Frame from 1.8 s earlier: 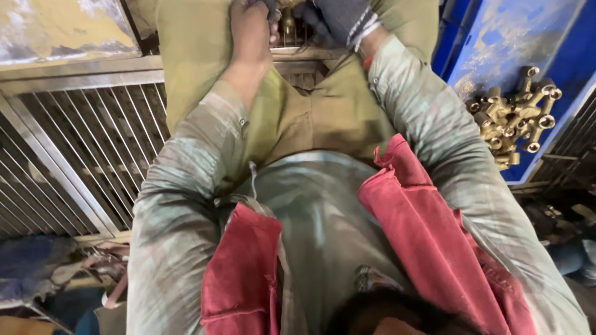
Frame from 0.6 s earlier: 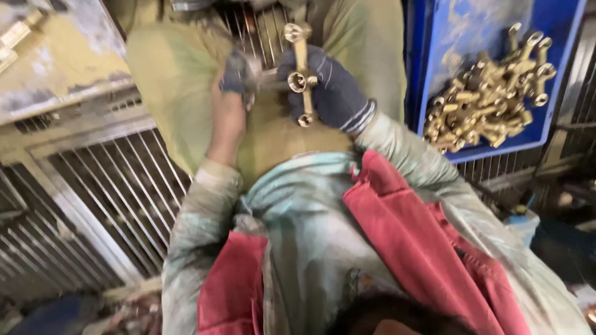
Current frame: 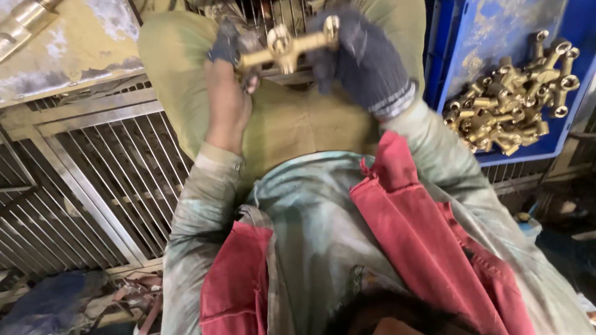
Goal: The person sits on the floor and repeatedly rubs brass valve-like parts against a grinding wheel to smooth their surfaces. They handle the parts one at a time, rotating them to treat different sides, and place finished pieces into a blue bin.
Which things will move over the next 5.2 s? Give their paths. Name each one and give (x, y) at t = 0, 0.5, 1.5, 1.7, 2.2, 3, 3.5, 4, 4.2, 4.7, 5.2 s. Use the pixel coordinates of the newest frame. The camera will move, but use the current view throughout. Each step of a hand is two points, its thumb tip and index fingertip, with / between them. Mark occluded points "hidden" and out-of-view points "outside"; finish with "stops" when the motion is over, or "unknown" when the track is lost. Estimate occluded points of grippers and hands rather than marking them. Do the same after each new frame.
brass valve body with three ports: (284, 48) (267, 11) (273, 1) (280, 2) (275, 7) (269, 3) outside outside (289, 5) (293, 33) (299, 5)
left hand: (224, 42)/(241, 42) (223, 10)/(234, 14) (227, 7)/outside (234, 10)/outside (231, 14)/outside (221, 1)/outside (225, 11)/outside (240, 20)/(241, 9) (244, 15)/(251, 10) (261, 11)/(268, 5) (242, 18)/(254, 10)
right hand: (337, 48)/(320, 42) (301, 9)/(298, 15) outside/(305, 0) outside/(303, 3) outside/(299, 5) outside outside outside outside (305, 29)/(316, 1) outside

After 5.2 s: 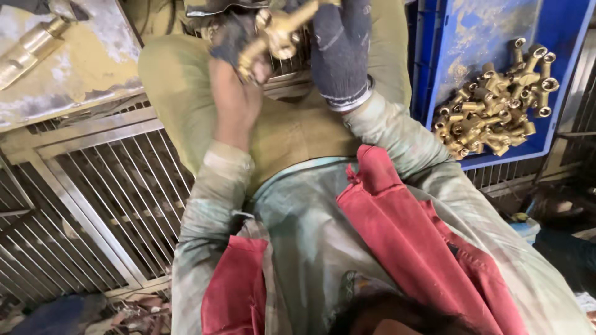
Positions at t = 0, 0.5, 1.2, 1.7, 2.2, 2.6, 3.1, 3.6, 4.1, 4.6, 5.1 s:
brass valve body with three ports: (281, 31) (245, 29) (279, 23) (274, 28) (249, 28) (244, 25) (271, 24) (285, 34) (305, 47) (289, 64) (267, 39)
left hand: (228, 45)/(239, 37) (199, 24)/(207, 18) (238, 40)/(222, 22) (238, 14)/(248, 19) (200, 27)/(210, 33) (206, 19)/(210, 20) (223, 40)/(227, 31) (244, 21)/(257, 20) (238, 62)/(229, 37) (265, 74)/(270, 49) (250, 52)/(251, 34)
right hand: (319, 14)/(316, 12) (283, 9)/(282, 16) (317, 4)/(306, 22) (292, 37)/(291, 29) unknown

